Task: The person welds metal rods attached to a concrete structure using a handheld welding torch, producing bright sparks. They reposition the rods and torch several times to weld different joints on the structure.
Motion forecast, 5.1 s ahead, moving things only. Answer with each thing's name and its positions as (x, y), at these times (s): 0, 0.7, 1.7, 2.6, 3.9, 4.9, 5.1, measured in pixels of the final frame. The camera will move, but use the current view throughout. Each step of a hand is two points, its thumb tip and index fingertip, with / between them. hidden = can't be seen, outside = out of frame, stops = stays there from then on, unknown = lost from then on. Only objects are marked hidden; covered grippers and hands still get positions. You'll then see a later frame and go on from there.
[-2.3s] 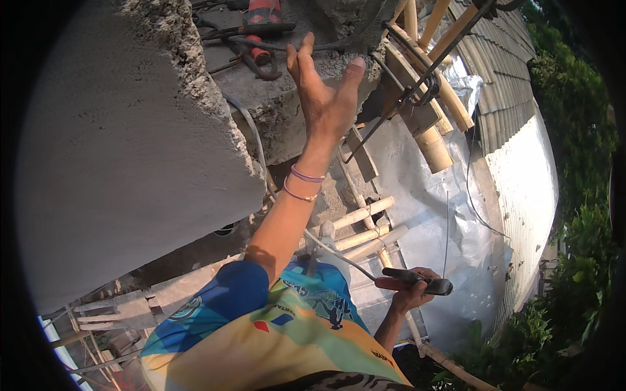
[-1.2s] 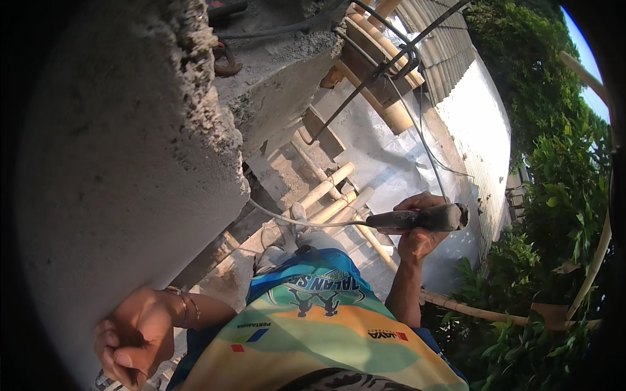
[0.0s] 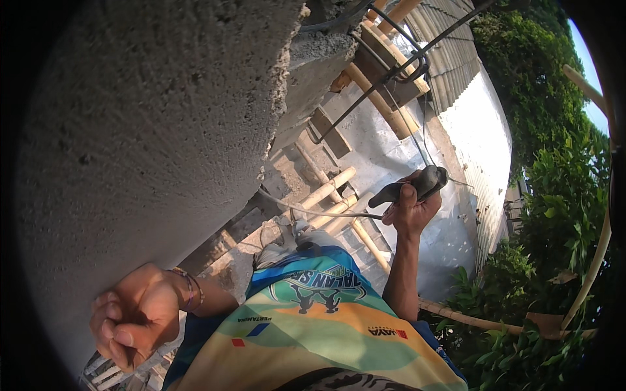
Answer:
red and black welding electrode holder: (411, 188) (410, 186) (411, 184) (411, 179) (411, 175) (418, 190) (416, 182)
right hand: (403, 186)/(405, 181) (399, 183)/(407, 179) (401, 177)/(408, 174) (401, 172)/(408, 172) (401, 167)/(409, 165) (409, 187)/(412, 176) (411, 182)/(412, 173)

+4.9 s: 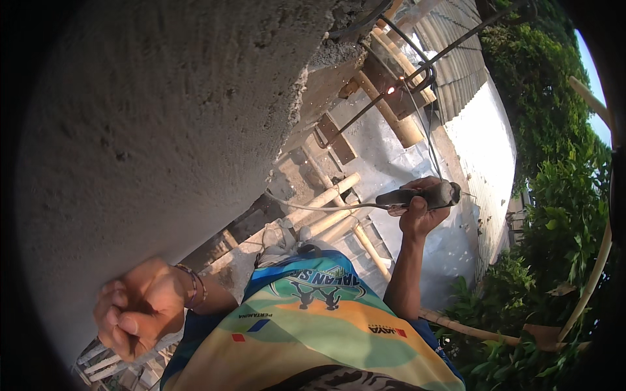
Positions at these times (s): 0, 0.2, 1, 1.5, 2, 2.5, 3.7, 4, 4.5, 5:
red and black welding electrode holder: (421, 197) (419, 189) (414, 180) (414, 179) (421, 187) (416, 180) (417, 175) (417, 174) (384, 201) (401, 214)
left hand: (118, 323)/(113, 321) (119, 321)/(116, 319) (116, 317)/(117, 321) (118, 320)/(117, 321) (122, 316)/(110, 318) (125, 318)/(112, 318) (118, 319)/(120, 320) (115, 315)/(116, 317) (95, 289)/(95, 295) (83, 243)/(60, 257)
right hand: (412, 194)/(415, 183) (413, 189)/(415, 181) (406, 173)/(410, 173) (407, 172)/(411, 172) (417, 186)/(414, 178) (410, 179)/(410, 173) (411, 171)/(413, 167) (413, 172)/(413, 168) (364, 206)/(378, 191) (411, 217)/(390, 208)

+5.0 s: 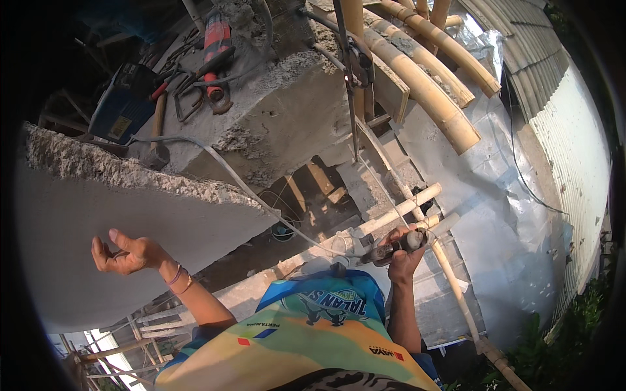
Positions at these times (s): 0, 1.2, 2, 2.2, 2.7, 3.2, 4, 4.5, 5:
red and black welding electrode holder: (396, 246) (446, 266) (448, 288) (445, 286) (455, 276) (443, 277) (441, 271) (445, 272) (434, 284)
left hand: (108, 228)/(99, 232) (177, 56)/(172, 55) (203, 60)/(188, 60) (202, 130)/(183, 127) (157, 203)/(143, 217) (165, 204)/(142, 216) (171, 203)/(156, 217) (204, 96)/(193, 93) (211, 88)/(199, 83)
right hand: (396, 255)/(392, 237) (481, 258)/(463, 254) (451, 286)/(453, 284) (444, 287)/(447, 282) (467, 268)/(461, 269) (457, 271)/(450, 270) (453, 261)/(444, 257) (446, 269)/(447, 262) (441, 278)/(435, 273)

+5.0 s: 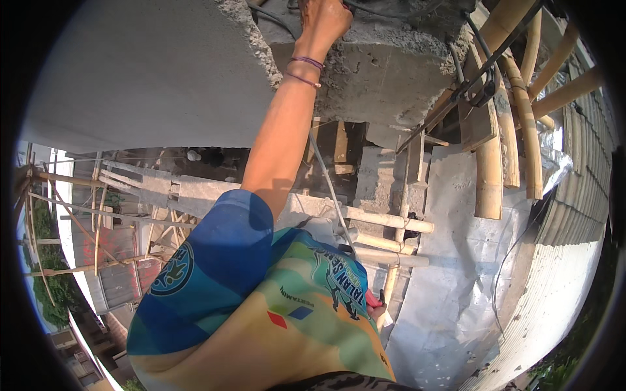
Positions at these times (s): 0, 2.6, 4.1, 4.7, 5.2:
red and black welding electrode holder: (375, 299) (383, 181) (396, 180) (393, 184) (402, 178)
left hand: (342, 3)/outside (270, 100)/(255, 106) (269, 192)/(263, 196) (319, 229)/(317, 222) (309, 235)/(306, 231)
right hand: (383, 299)/(382, 292) (406, 183)/(398, 178) (412, 185)/(403, 181) (407, 186)/(403, 180) (413, 182)/(403, 177)

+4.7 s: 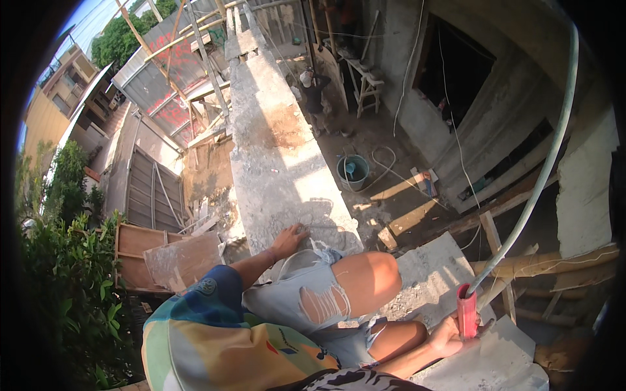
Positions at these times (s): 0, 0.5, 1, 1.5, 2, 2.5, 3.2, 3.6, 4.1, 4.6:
red and black welding electrode holder: (468, 313) (483, 318) (468, 309) (468, 307) (470, 308) (469, 308) (468, 309) stops
bent rectangular rebar stirrup: (318, 213) (318, 213) (318, 213) (319, 218) (321, 223) (315, 221) (289, 227) (288, 216) (290, 225) (294, 224)
left hand: (298, 243)/(309, 233) (280, 232)/(282, 223) (314, 249)/(314, 246) (334, 254)/(332, 245) (326, 227)/(328, 220) (315, 207)/(312, 214) (281, 209)/(288, 218) (284, 201)/(284, 217) (287, 209)/(289, 221) (289, 210)/(287, 223)

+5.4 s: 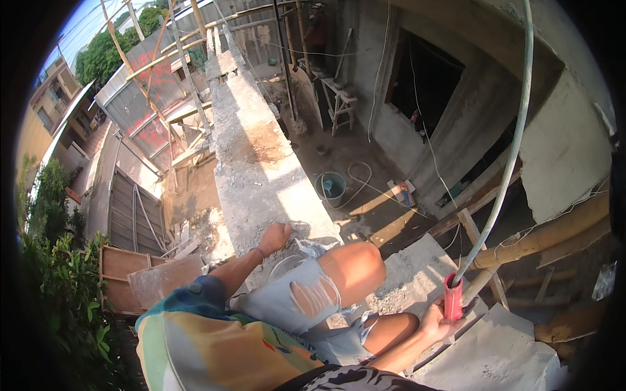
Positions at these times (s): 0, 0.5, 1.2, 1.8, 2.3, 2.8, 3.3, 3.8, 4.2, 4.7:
red and black welding electrode holder: (453, 297) (452, 295) (448, 284) (446, 287) (447, 289) (448, 289) (451, 293) stops
bent rectangular rebar stirrup: (297, 232) (291, 198) hidden hidden hidden hidden hidden hidden hidden hidden
left hand: (291, 226)/(285, 234) (277, 184)/(282, 200) unknown

